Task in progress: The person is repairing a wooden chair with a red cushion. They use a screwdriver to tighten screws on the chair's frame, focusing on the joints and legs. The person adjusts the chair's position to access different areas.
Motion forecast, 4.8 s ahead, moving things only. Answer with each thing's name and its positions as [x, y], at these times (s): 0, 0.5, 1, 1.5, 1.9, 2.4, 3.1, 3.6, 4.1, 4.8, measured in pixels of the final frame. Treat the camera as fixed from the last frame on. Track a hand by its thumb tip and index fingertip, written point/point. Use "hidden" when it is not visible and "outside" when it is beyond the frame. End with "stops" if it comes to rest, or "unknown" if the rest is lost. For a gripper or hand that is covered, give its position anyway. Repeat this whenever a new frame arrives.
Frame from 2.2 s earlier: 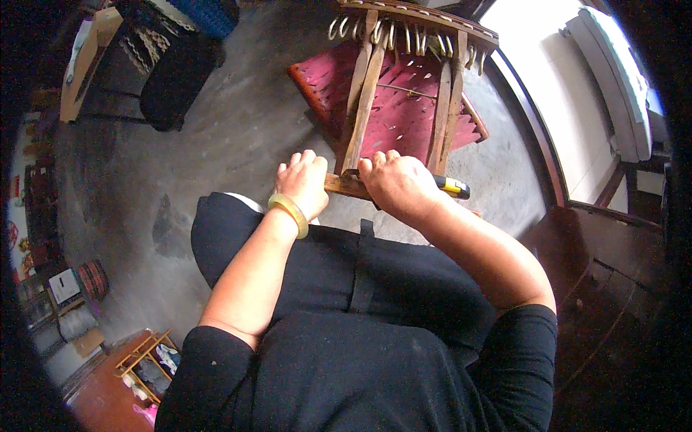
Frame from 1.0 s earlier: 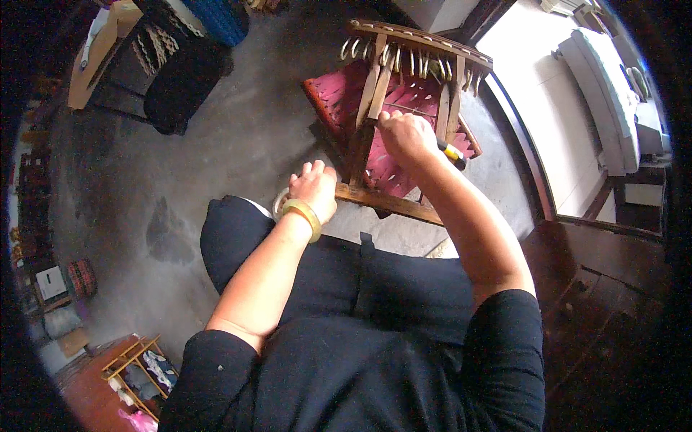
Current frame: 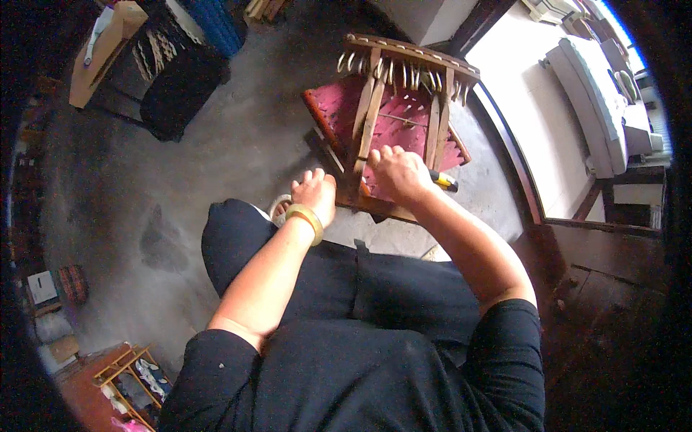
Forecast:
yellow and black utility knife: [419, 173] [426, 148] [388, 211] [386, 230] [382, 222] [411, 230] [477, 215] [478, 167] [483, 151] [479, 147]
left hand: [324, 200]/[327, 190] [324, 199]/[328, 188] [321, 198]/[328, 190] [376, 234]/[368, 201] [386, 231]/[380, 232] [418, 244]/[411, 242] [396, 223]/[406, 206] stops
right hand: [379, 169]/[382, 162] [396, 137]/[397, 130] [380, 204]/[388, 206] [391, 197]/[384, 205] [407, 201]/[388, 201] [421, 207]/[415, 209] [438, 209]/[444, 205] [442, 167]/[442, 160] [449, 148]/[451, 144] [447, 137]/[455, 136]

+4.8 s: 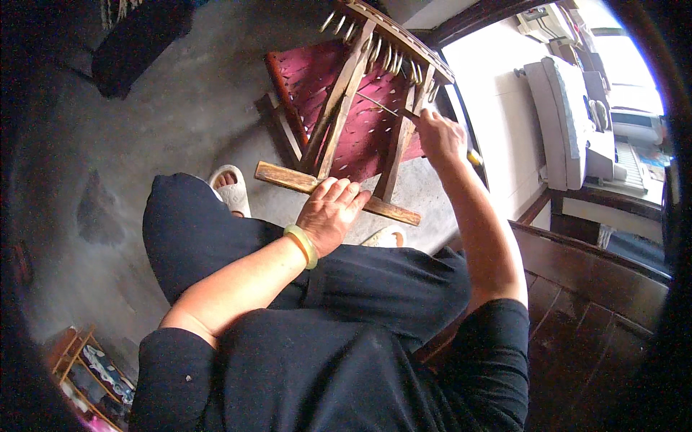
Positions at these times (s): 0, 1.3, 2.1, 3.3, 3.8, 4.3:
wooden folding stool with white cords: [371, 106] [374, 107] [370, 106] [369, 122] [358, 120] [335, 109]
yellow and black utility knife: [449, 140] [422, 170] [360, 243] [398, 233] [407, 232] [416, 206]
left hand: [354, 208]/[367, 192] [343, 209]/[361, 192] [297, 175]/[279, 170] [371, 121]/[369, 102] [374, 109]/[358, 104] [354, 123]/[336, 121]
right hand: [417, 124]/[425, 124] [410, 157]/[416, 160] [361, 201]/[359, 209] [409, 200]/[407, 206] [422, 195]/[418, 201] [430, 166]/[428, 172]

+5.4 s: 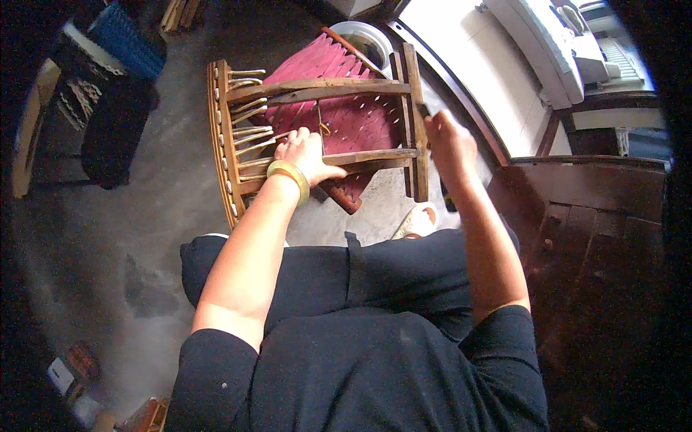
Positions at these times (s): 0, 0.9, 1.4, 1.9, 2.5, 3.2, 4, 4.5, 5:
yellow and black utility knife: [441, 167] [406, 173] [440, 165] [448, 156] [412, 167] [445, 163] [447, 166] [437, 170] [441, 158]
left hand: [340, 171]/[314, 143] [337, 180]/[323, 146] stops
right hand: [428, 120]/[435, 129] [396, 164]/[405, 161] [426, 156]/[431, 154] [429, 151]/[433, 149] [410, 155]/[415, 154] [429, 150]/[435, 152] [432, 153]/[440, 151] [430, 159]/[433, 158] [422, 144]/[429, 147]

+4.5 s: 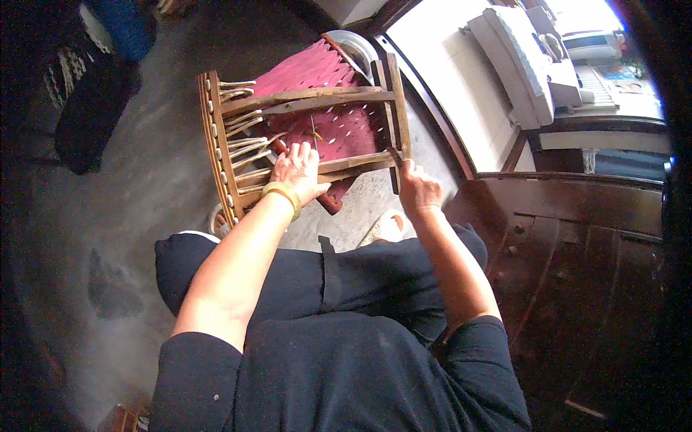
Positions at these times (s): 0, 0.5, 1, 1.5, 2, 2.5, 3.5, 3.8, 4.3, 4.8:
yellow and black utility knife: [413, 181] [418, 172] [429, 152] [422, 162] [402, 169] [412, 166] [389, 199] [410, 190] [402, 194] [397, 193]
right hand: [407, 172]/[410, 171] [402, 159]/[407, 161] [403, 158]/[405, 156] [398, 161]/[401, 155] [377, 162]/[383, 157] [380, 167]/[384, 159] [379, 193]/[386, 188] [403, 177]/[406, 174] [395, 178]/[396, 178] [391, 178]/[395, 176]

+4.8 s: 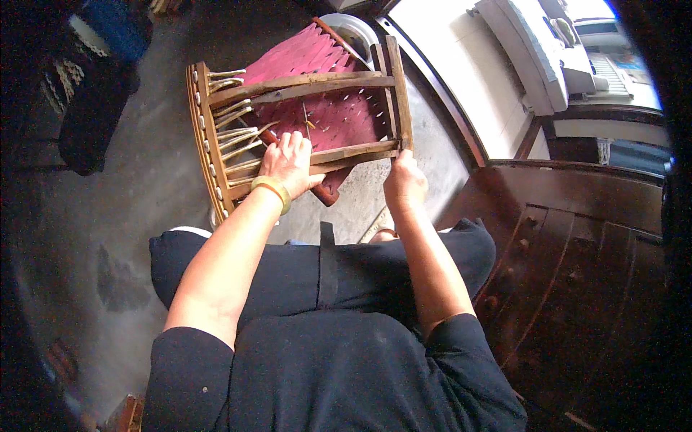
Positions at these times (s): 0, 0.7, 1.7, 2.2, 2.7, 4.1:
yellow and black utility knife: [403, 181] [375, 186] [377, 188] [364, 189] [367, 184] [363, 181]
left hand: [319, 176]/[305, 148] [319, 176]/[305, 149] [317, 175]/[303, 148] [318, 176]/[305, 148] [318, 174]/[304, 147] [293, 181]/[285, 145]
right hand: [397, 166]/[400, 163] [376, 173]/[377, 171] [371, 176]/[372, 172] [360, 177]/[362, 173] [362, 171]/[365, 167] [346, 170]/[353, 163]

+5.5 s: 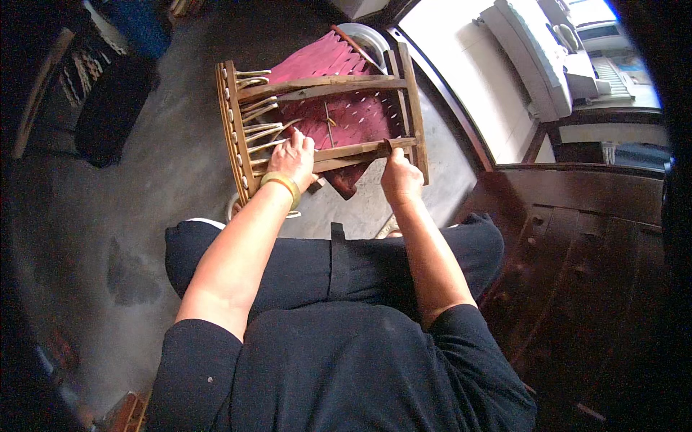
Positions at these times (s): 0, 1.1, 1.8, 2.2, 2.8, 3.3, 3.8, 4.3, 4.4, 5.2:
yellow and black utility knife: [398, 176] [382, 184] [392, 187] [389, 185] [392, 183] [406, 184] [410, 181] stops
right hand: [387, 164]/[391, 160] [376, 168]/[380, 164] [394, 157]/[400, 161] [393, 160]/[396, 161] [402, 151]/[407, 155] [404, 168]/[408, 164] stops

